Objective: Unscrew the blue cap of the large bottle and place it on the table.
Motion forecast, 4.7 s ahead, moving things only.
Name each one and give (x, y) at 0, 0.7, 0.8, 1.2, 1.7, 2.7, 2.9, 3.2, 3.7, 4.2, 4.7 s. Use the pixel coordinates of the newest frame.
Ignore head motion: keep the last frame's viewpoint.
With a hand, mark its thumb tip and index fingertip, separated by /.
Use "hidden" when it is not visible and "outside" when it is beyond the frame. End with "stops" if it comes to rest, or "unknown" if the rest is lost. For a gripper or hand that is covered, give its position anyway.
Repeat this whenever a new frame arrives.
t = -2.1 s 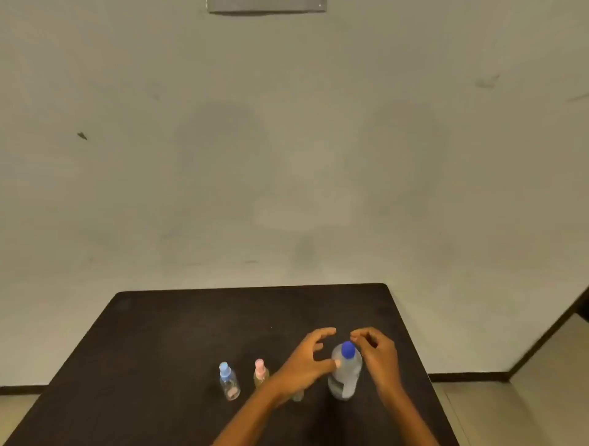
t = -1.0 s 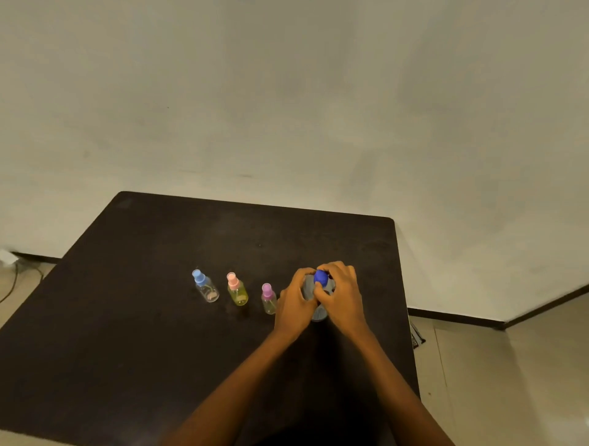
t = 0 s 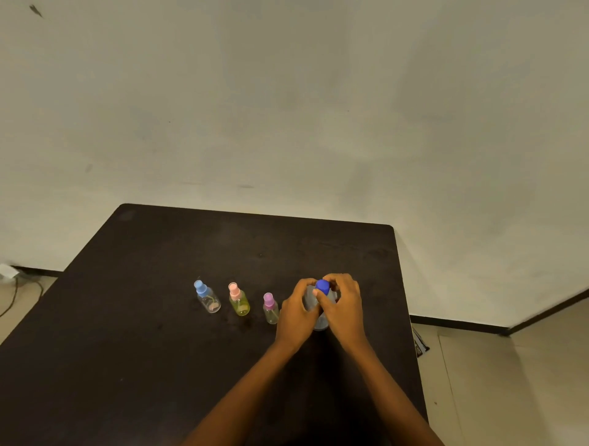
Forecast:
dark blue screw cap: (322, 286) (322, 287) (322, 287) (322, 286) (323, 286) (319, 291) (322, 286) (319, 288) (322, 286) (320, 287) (346, 292)
right hand: (315, 288)/(322, 279) (316, 288)/(321, 278) (313, 290)/(322, 277) (317, 289)/(324, 281) (311, 286)/(324, 278) (311, 300)/(312, 270) (312, 283)/(322, 269) (313, 293)/(313, 276) (317, 288)/(316, 278) (318, 290)/(315, 278) (337, 295)/(346, 289)

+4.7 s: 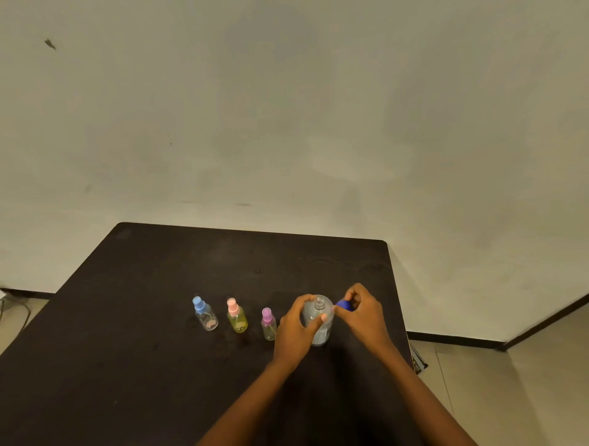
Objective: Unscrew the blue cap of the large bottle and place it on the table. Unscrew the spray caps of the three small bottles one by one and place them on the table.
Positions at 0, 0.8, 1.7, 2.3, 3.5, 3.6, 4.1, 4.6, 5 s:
dark blue screw cap: (343, 305) (349, 339) (340, 339) stops
purple spray cap: (267, 315) (267, 315) (272, 315) (222, 279) (238, 261) (239, 260) (231, 253) (228, 254) (217, 257)
small pale-tinted bottle: (270, 330) (270, 330) (271, 330) (230, 314) (249, 295) (251, 294) (243, 287) (238, 287) (230, 291)
left hand: (325, 314)/(316, 298) (325, 314)/(317, 296) (236, 341)/(240, 334) (219, 292)/(229, 292) (240, 275)/(256, 268) (241, 274)/(254, 266) (232, 267)/(227, 234) (231, 268)/(213, 227) (238, 270)/(211, 225)
right hand: (334, 309)/(343, 302) (340, 343)/(349, 325) (260, 334)/(273, 319) (214, 309)/(218, 302) (234, 292)/(233, 292) (236, 293)/(236, 293) (221, 283)/(235, 280) (217, 285)/(231, 277) (212, 290)/(217, 280)

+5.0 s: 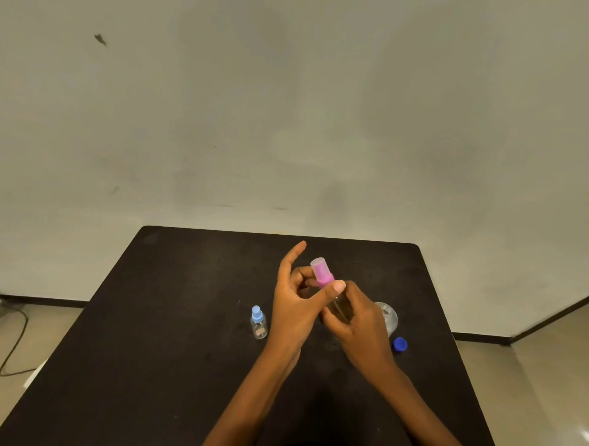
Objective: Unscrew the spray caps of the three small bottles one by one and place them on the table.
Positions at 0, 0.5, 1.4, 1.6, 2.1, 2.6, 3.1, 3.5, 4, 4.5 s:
purple spray cap: (322, 271) (325, 266) (324, 266) (321, 265) (327, 264) (322, 265) (294, 253) (219, 270) (231, 344) (232, 344)
small pale-tinted bottle: (340, 306) (340, 301) (338, 301) (338, 303) (339, 301) (336, 302) (320, 306) (332, 313) (326, 318) (327, 326)
left hand: (347, 284)/(307, 237) (340, 280)/(296, 234) (326, 273)/(300, 232) (336, 283)/(300, 235) (334, 280)/(306, 231) (329, 286)/(310, 234) (310, 268)/(287, 237) (231, 280)/(216, 258) (239, 352)/(235, 330) (242, 349)/(233, 322)
right hand: (320, 305)/(323, 295) (320, 302)/(324, 293) (313, 300)/(321, 293) (314, 301)/(318, 293) (318, 296)/(323, 291) (316, 298)/(320, 295) (303, 311)/(308, 299) (320, 314)/(322, 299) (319, 323)/(322, 314) (318, 338)/(328, 306)

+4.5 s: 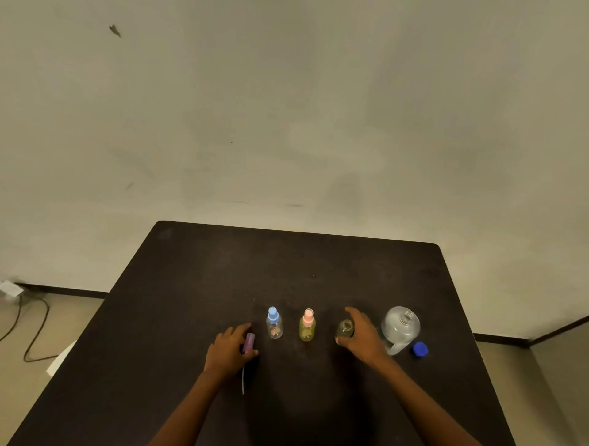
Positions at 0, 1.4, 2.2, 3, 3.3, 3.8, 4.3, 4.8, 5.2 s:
pink spray cap: (308, 316) (315, 257) (313, 246) (315, 253) (314, 254) (312, 252) (326, 245) (327, 245) (322, 248)
small yellow bottle: (306, 331) (335, 287) (329, 284) (335, 294) (339, 294) (341, 293) (341, 287) stops
left hand: (258, 349)/(248, 321) (331, 275)/(326, 254) (320, 255)/(327, 243) (326, 263)/(326, 248) (329, 262)/(321, 255) (333, 254)/(315, 249) (335, 252)/(330, 243) (340, 251)/(339, 241) (329, 243)/(336, 242)
right hand: (336, 341)/(346, 308) (332, 302)/(328, 282) (314, 301)/(323, 283) (316, 305)/(329, 284) (321, 314)/(341, 284) (323, 311)/(344, 283) (323, 298)/(340, 281) (322, 299)/(340, 281) (319, 302)/(339, 283)

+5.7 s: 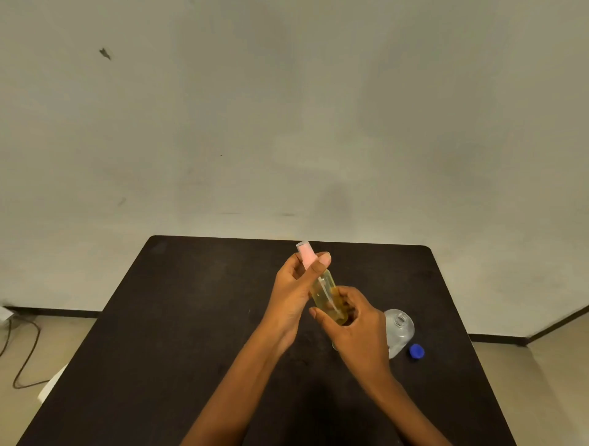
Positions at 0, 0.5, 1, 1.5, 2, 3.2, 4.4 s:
pink spray cap: (307, 255) (319, 250) (312, 253) (311, 256) (275, 245) (213, 355) (214, 361)
light blue spray cap: (268, 324) (268, 324) (268, 324) (268, 324) (268, 324) (268, 324) (278, 286)
small yellow bottle: (329, 297) (332, 293) (331, 294) (327, 294) (311, 309) (302, 338) (303, 340)
small clear bottle: (268, 338) (268, 338) (268, 338) (268, 338) (268, 338) (268, 338) (271, 326)
left hand: (330, 259)/(326, 252) (326, 265)/(323, 254) (324, 261)/(308, 233) (309, 253)/(294, 225) (282, 255)/(252, 222) (222, 360)/(219, 339) (258, 287)/(267, 272)
right hand: (309, 310)/(327, 295) (313, 305)/(332, 289) (312, 307)/(330, 292) (310, 309)/(327, 291) (299, 327)/(310, 309) (297, 357)/(309, 339) (261, 313)/(275, 300)

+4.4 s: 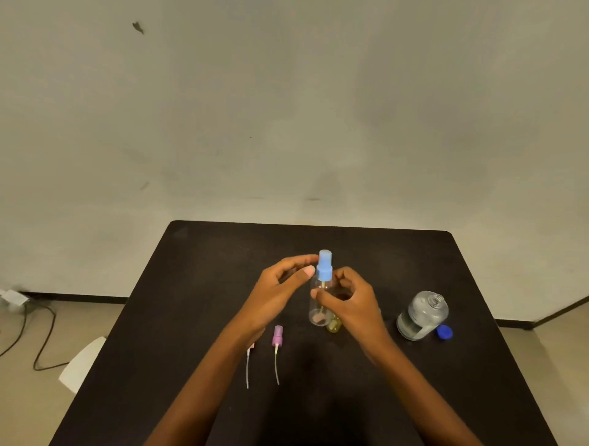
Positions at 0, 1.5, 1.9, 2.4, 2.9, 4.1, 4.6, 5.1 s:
light blue spray cap: (325, 266) (393, 246) (386, 245) (372, 249) (385, 243) (372, 247) (279, 246) (217, 314)
small clear bottle: (321, 304) (397, 290) (394, 290) (384, 296) (394, 288) (380, 296) (318, 319) (298, 347)
left hand: (310, 267)/(316, 252) (395, 242)/(373, 209) (380, 249)/(373, 218) (411, 260)/(391, 213) (386, 254)/(370, 214) (388, 265)/(361, 213) (287, 256)/(275, 230) (225, 323)/(215, 316)
right hand: (310, 292)/(321, 280) (380, 279)/(388, 258) (381, 281)/(388, 259) (366, 288)/(376, 259) (383, 281)/(387, 258) (369, 291)/(372, 265) (302, 322)/(306, 297) (292, 358)/(292, 337)

